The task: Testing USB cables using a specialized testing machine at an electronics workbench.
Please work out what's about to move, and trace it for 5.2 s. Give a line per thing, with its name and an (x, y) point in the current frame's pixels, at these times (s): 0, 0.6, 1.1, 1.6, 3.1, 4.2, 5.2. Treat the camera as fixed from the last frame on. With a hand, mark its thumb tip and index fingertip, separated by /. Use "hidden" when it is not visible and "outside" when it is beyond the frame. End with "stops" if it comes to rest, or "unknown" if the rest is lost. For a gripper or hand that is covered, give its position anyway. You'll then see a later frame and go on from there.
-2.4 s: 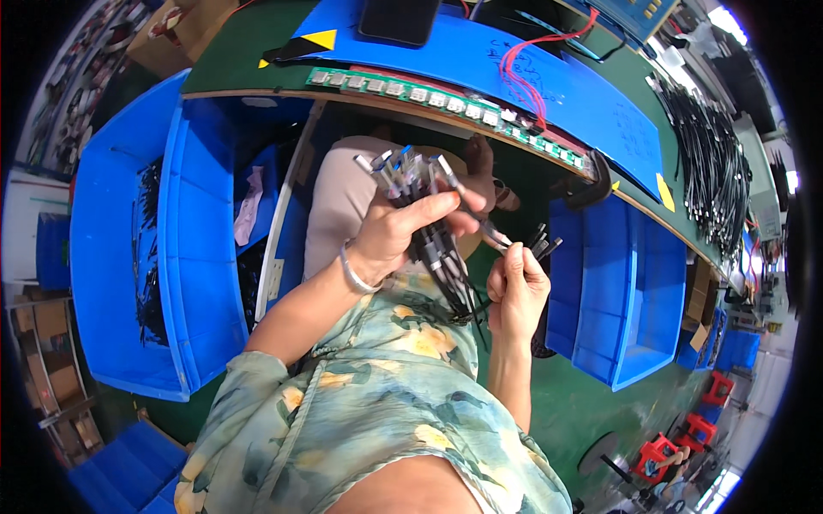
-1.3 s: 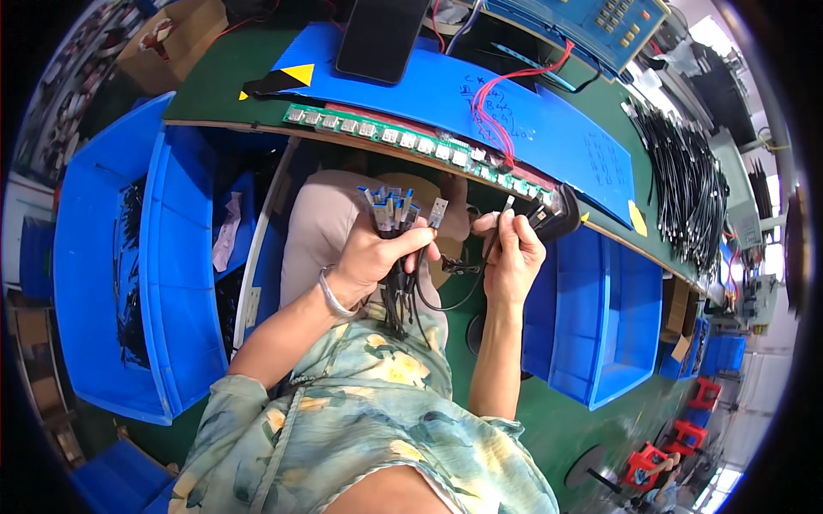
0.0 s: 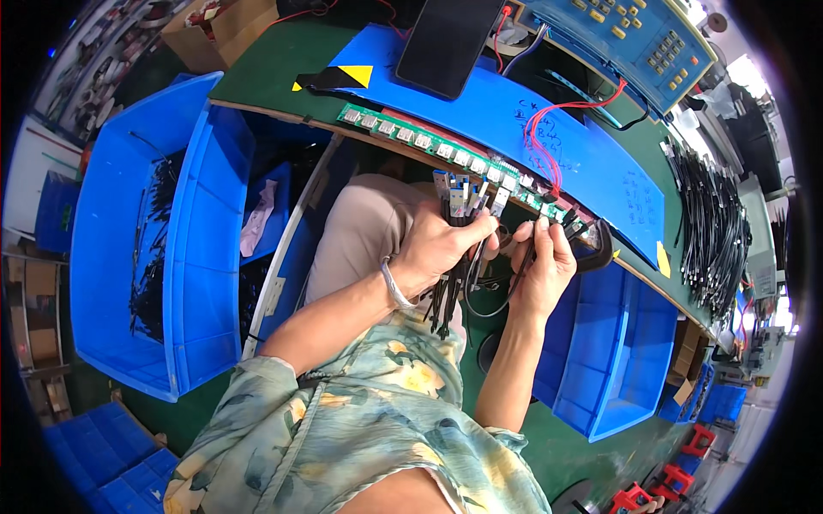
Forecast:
bundle of black USB cables: (455, 238) (465, 228) (456, 233) (464, 270) (391, 276) (448, 239) (464, 222)
bunch of black cables with small plugs: (550, 238) (552, 238) (543, 263) (559, 283) (576, 319) (554, 253) (550, 248)
left hand: (497, 219)/(493, 223) (503, 207)/(500, 216) (497, 216)/(495, 223) (503, 274)/(500, 266) (424, 264)/(420, 266) (490, 221)/(485, 220) (504, 201)/(499, 204)
right hand: (543, 222)/(534, 225) (544, 224)/(532, 230) (531, 256)/(517, 264) (527, 276)/(531, 267) (591, 303)/(578, 304) (550, 233)/(533, 247) (543, 231)/(531, 246)

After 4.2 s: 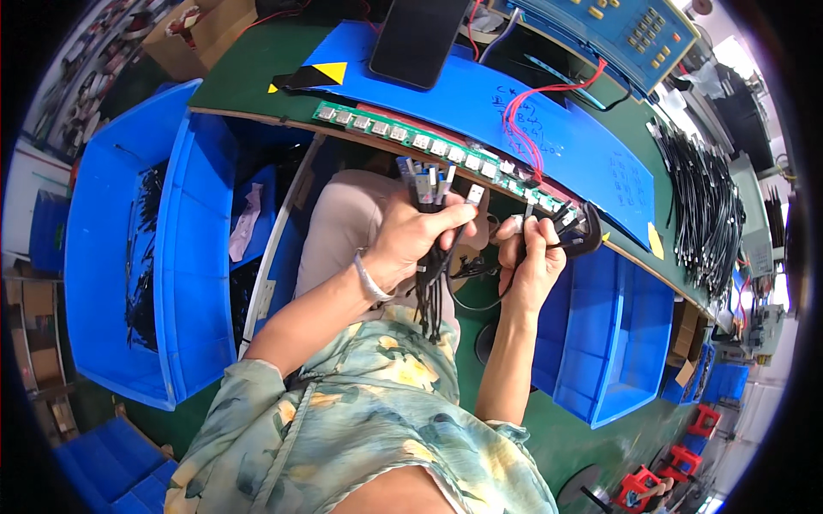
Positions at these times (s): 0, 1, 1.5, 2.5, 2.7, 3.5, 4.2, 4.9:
bundle of black USB cables: (430, 231) (445, 213) (443, 232) (439, 268) (436, 269) (438, 272) (418, 252) (371, 275)
bunch of black cables with small plugs: (540, 239) (535, 235) (536, 235) (515, 262) (514, 262) (516, 260) (515, 270) (543, 297)
left hand: (471, 210)/(466, 210) (485, 189)/(480, 192) unknown
right hand: (535, 220)/(517, 235) (527, 218)/(516, 233) (527, 213)/(516, 226) (473, 247)/(484, 253) (475, 246)/(480, 243) (471, 245)/(479, 232) (495, 256)/(486, 265) (558, 274)/(543, 280)

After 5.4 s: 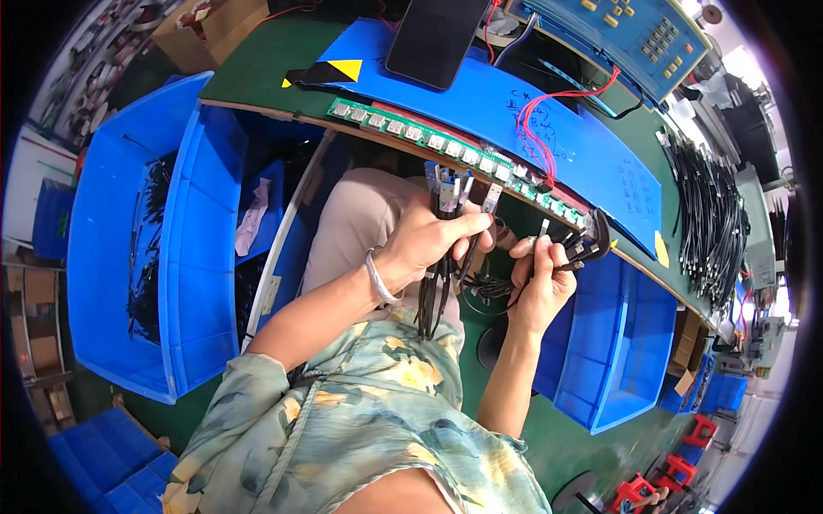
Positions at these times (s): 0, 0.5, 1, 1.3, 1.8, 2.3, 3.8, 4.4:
bundle of black USB cables: (442, 238) (448, 231) (447, 230) (453, 222) (451, 220) (451, 219) (401, 234) (400, 238)
bunch of black cables with small plugs: (550, 257) (548, 251) (546, 251) (548, 250) (545, 239) (548, 239) (559, 289) (537, 311)
left hand: (488, 218)/(488, 224) (494, 208)/(493, 216) (492, 208)/(492, 215) (496, 201)/(495, 207) (494, 199)/(494, 204) (494, 198)/(493, 205) (443, 214)/(455, 217) (425, 196)/(430, 203)
right hand: (545, 240)/(532, 255) (541, 235)/(528, 250) (537, 231)/(523, 244) (539, 230)/(526, 245) (537, 217)/(523, 230) (539, 213)/(526, 224) (549, 258)/(554, 254) (528, 294)/(529, 293)

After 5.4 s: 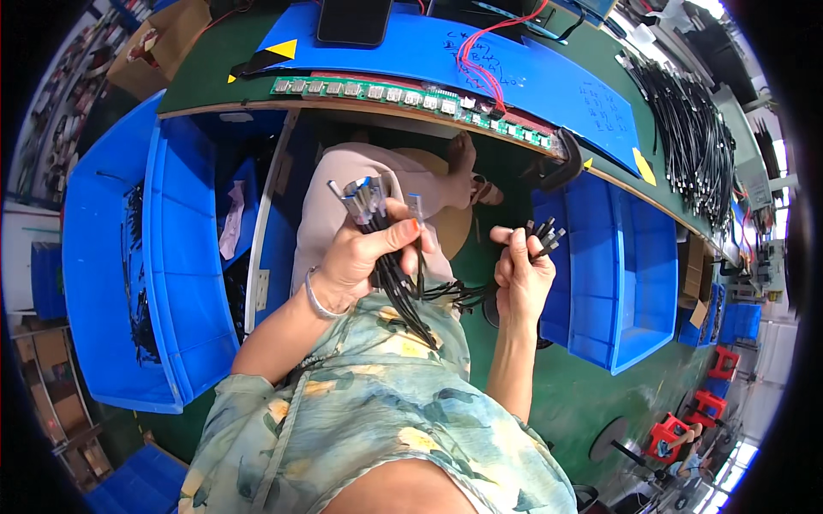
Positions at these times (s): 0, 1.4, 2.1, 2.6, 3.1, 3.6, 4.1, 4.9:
bundle of black USB cables: (382, 251) (383, 260) (356, 205) (376, 178) (385, 180) (393, 179) (402, 173) (412, 159)
bunch of black cables with small plugs: (522, 260) (576, 295) (547, 240) (512, 190) (498, 179) (498, 177) (504, 172) (506, 171)
left hand: (413, 223)/(415, 228) (422, 247)/(418, 259) (399, 172)/(403, 180) (418, 147)/(419, 158) (428, 153)/(426, 158) (435, 153)/(431, 156) (445, 144)/(443, 149) (452, 131)/(452, 138)
right hand: (518, 233)/(507, 250) (604, 265)/(585, 268) (557, 206)/(547, 227) (511, 167)/(503, 186) (488, 156)/(483, 174) (495, 149)/(491, 164) (499, 145)/(496, 156) (500, 147)/(496, 153)

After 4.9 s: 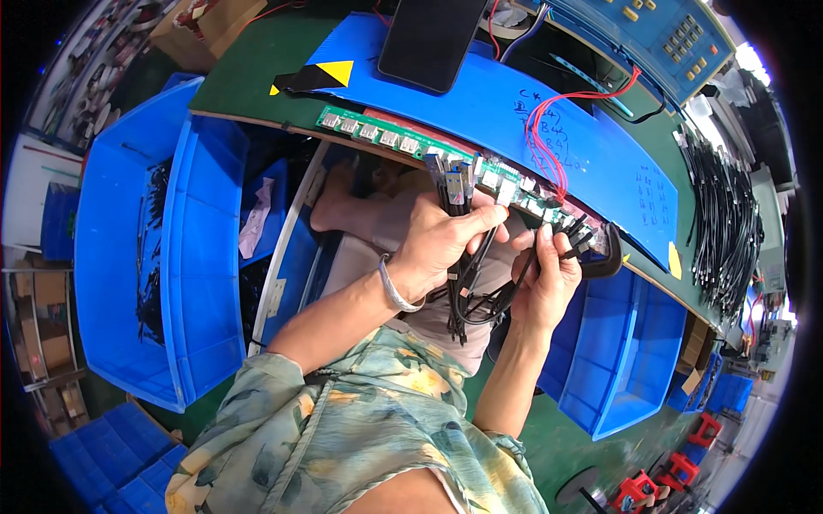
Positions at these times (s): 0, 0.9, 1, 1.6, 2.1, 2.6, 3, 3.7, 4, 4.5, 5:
bundle of black USB cables: (457, 231) (460, 279) (468, 294) (432, 267) (411, 245) (428, 290) (400, 280) (436, 260) (439, 256) (442, 249) (456, 242)
bunch of black cables with small plugs: (545, 260) (579, 330) (559, 301) (569, 303) (588, 381) (556, 365) (565, 316) (550, 276) (552, 264) (547, 257) (544, 259)
left hand: (503, 211)/(501, 216) (505, 288)/(512, 267) (505, 308)/(520, 285) (477, 265)/(486, 258) (460, 223)/(464, 224) (472, 278)/(478, 279) (442, 267)/(448, 267) (484, 240)/(482, 252) (488, 235)/(487, 246) (493, 230)/(491, 241) (503, 220)/(500, 230)
right hand: (546, 232)/(540, 239) (562, 316)/(561, 314) (531, 283)/(536, 271) (545, 276)/(556, 270) (587, 349)/(582, 363) (577, 337)/(567, 344) (576, 290)/(573, 290) (538, 248)/(522, 257) (545, 239)/(529, 251) (548, 235)/(527, 240) (547, 233)/(533, 238)

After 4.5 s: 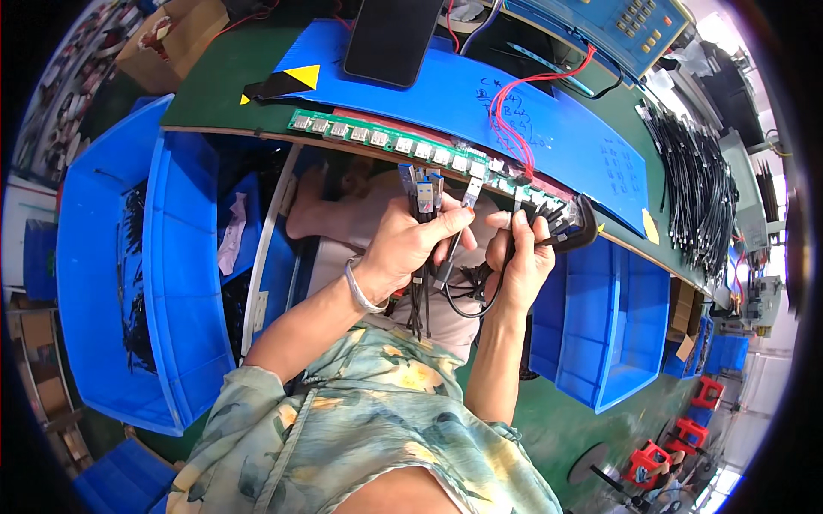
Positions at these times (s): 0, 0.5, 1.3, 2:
bundle of black USB cables: (422, 238) (435, 229) (400, 240) (487, 305)
bunch of black cables with small plugs: (525, 235) (522, 238) (571, 320) (556, 277)
left hand: (470, 213)/(469, 224) (479, 203)/(477, 213) (446, 218)/(449, 216) (511, 329)/(501, 319)
right hand: (523, 214)/(503, 220) (522, 212)/(509, 218) (574, 300)/(574, 293) (544, 262)/(574, 240)

